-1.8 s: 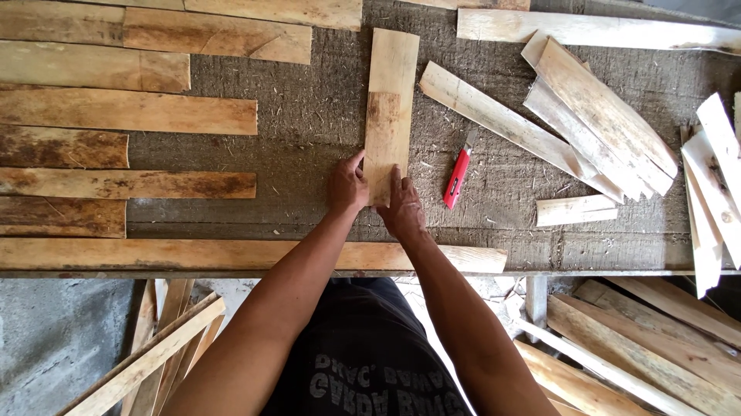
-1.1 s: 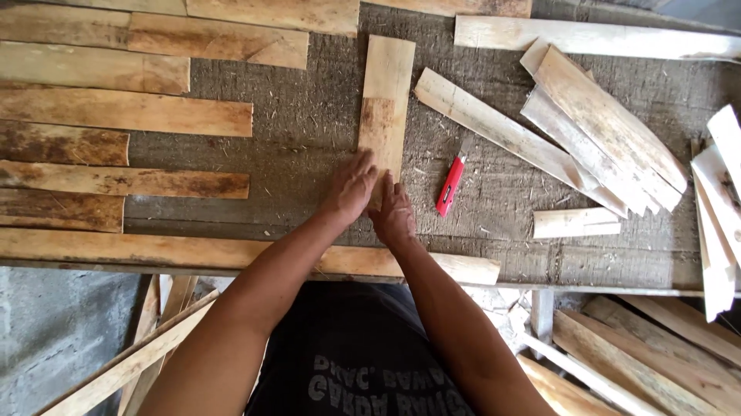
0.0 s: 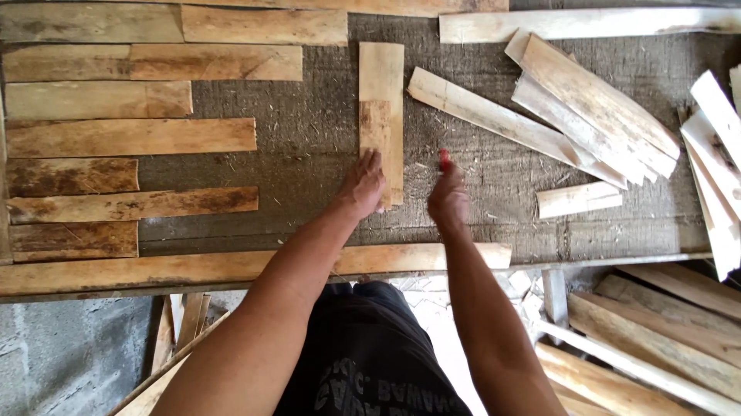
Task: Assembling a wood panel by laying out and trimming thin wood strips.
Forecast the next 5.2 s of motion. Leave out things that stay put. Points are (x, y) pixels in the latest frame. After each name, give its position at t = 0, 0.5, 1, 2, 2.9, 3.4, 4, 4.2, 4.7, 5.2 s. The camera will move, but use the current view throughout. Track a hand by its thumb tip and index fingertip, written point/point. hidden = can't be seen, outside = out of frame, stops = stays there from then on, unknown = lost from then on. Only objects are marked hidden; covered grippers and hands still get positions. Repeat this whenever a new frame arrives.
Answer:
red utility knife: (446, 164) (392, 164) (391, 168) (390, 194) (391, 222) (397, 223) (387, 156) (385, 155) (382, 212) (425, 222)
left hand: (373, 199)/(368, 182) (375, 203)/(379, 158) stops
right hand: (453, 167)/(443, 169) (402, 189)/(401, 154) (398, 193)/(399, 161) (401, 207)/(399, 186) (403, 235)/(400, 213) (410, 229)/(401, 211) (401, 168)/(400, 148) (403, 164)/(400, 143) (408, 223)/(398, 199) (433, 224)/(431, 198)

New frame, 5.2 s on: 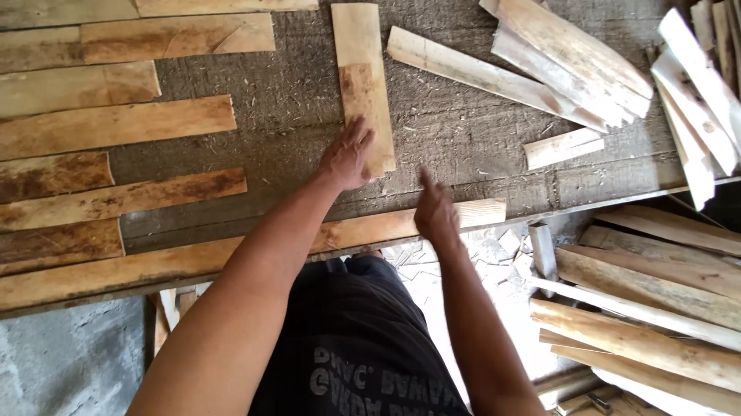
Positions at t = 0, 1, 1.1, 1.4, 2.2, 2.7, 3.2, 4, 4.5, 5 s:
wide pale wood strip: (365, 90) (369, 99) (370, 101) (371, 104) (392, 107) (396, 139) (389, 157) (387, 146) (367, 156) (339, 143)
short stained wood strip: (361, 120) (362, 120) (363, 122) (360, 146) (332, 186) stops
red utility knife: (426, 185) (445, 156) stops
narrow pale wood offcut: hidden hidden hidden hidden hidden hidden (429, 158) (409, 149) (516, 97) (520, 104)
left hand: (366, 180)/(371, 127) (357, 142)/(342, 138) (359, 144)/(347, 142) (368, 151)/(367, 165) (378, 130)/(369, 121) (384, 160)/(383, 141) (389, 165)/(385, 148) (387, 147)/(380, 131) (367, 162)/(362, 152) (368, 155)/(362, 150)
right hand: (428, 195)/(423, 168) (383, 147)/(391, 149) (385, 150)/(387, 160) (376, 179)/(370, 180) (400, 194)/(392, 175) (414, 140)/(411, 134) (437, 105)/(431, 114) (433, 94)/(437, 105) (552, 68)/(559, 66) (414, 137)/(411, 105)

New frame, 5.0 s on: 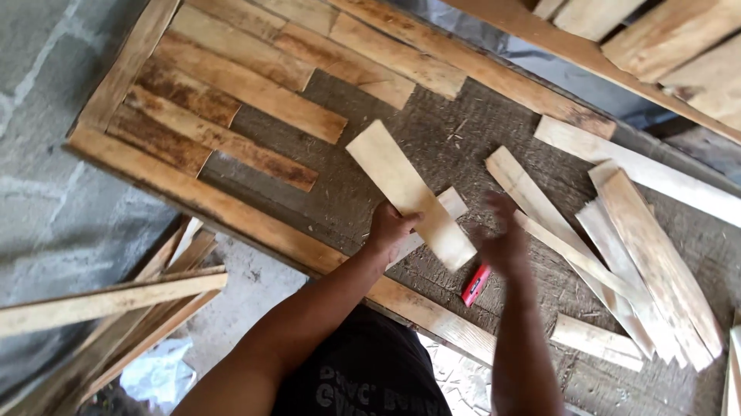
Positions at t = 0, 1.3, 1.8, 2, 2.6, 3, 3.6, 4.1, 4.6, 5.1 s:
wide pale wood strip: (410, 194) (324, 147) (357, 107) (359, 105) (358, 99) (361, 99) (360, 98) stops
left hand: (426, 216)/(423, 210) (266, 107)/(274, 102) (261, 80)/(270, 61) (269, 86)/(281, 63) (276, 86)/(286, 67) stops
right hand: (470, 226)/(482, 201) (335, 173)/(339, 133) (364, 137)/(373, 94) (367, 130)/(373, 88) (365, 122)/(371, 84) (367, 124)/(374, 86) (366, 123)/(373, 88) (365, 123)/(372, 87) (365, 123)/(372, 88) (362, 121)/(375, 81)

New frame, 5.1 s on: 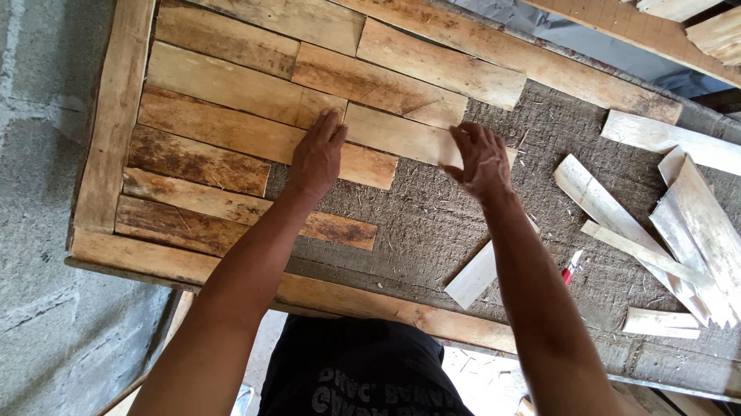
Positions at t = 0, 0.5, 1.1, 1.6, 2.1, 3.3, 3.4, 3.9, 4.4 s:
wide pale wood strip: (430, 143) (426, 144) (424, 146) (450, 174) (455, 230) (462, 242) (464, 242) (453, 229) (452, 214)
left hand: (335, 142)/(342, 125) (337, 141)/(343, 122) (336, 137)/(343, 120) (342, 145)/(371, 162) (388, 211)/(381, 212) (405, 229)/(406, 223) (407, 230)/(410, 225) (383, 206)/(373, 175) (355, 202)/(365, 196)
right hand: (440, 171)/(451, 127) (461, 167)/(470, 142) (464, 159)/(467, 137) (512, 188)/(507, 194) (493, 254)/(495, 249) (468, 200)/(486, 184) (468, 200)/(486, 184) (473, 204)/(474, 184) (470, 218)/(468, 213)

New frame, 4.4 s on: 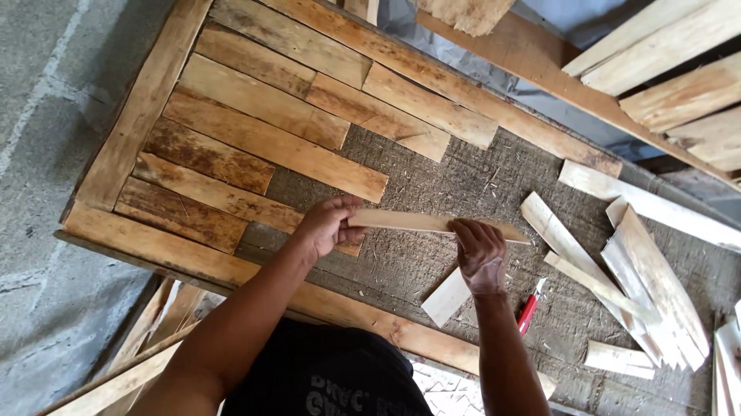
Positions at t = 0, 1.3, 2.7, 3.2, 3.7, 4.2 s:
wide pale wood strip: (438, 224) (418, 194) (424, 171) stops
left hand: (353, 206)/(362, 204) (344, 149)/(348, 150) (337, 162)/(344, 145) (338, 164)/(346, 146) (339, 159)/(346, 143) (341, 159)/(347, 145)
right hand: (453, 227)/(452, 224) (425, 218)/(433, 183) (427, 192)/(438, 157) (426, 189)/(437, 153) (431, 192)/(446, 161) (432, 188)/(444, 164)

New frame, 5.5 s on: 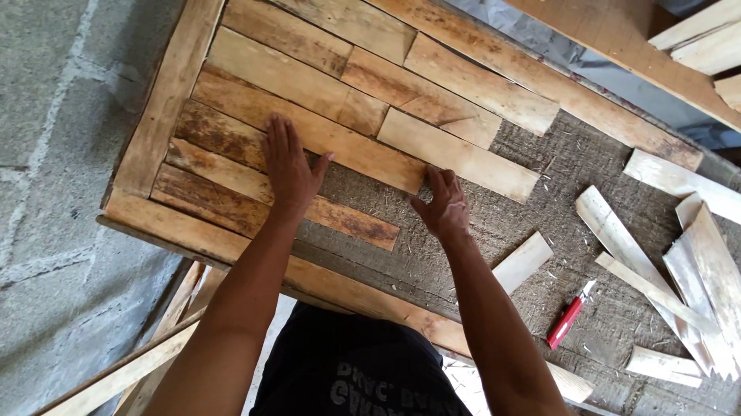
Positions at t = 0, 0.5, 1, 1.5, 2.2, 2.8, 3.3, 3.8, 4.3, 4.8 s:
left hand: (332, 152)/(286, 117) (330, 150)/(286, 117) (309, 120)/(272, 90) (307, 111)/(272, 79) (304, 108)/(269, 76) (303, 108)/(269, 76) (303, 106)/(265, 75) (303, 106)/(267, 75) stops
right hand: (410, 204)/(431, 167) (408, 203)/(430, 167) (412, 203)/(433, 167) (400, 182)/(418, 150) (369, 140)/(367, 112) (366, 133)/(368, 111) (366, 134)/(371, 112) (368, 131)/(371, 111) (365, 132)/(373, 110) (360, 129)/(375, 106)

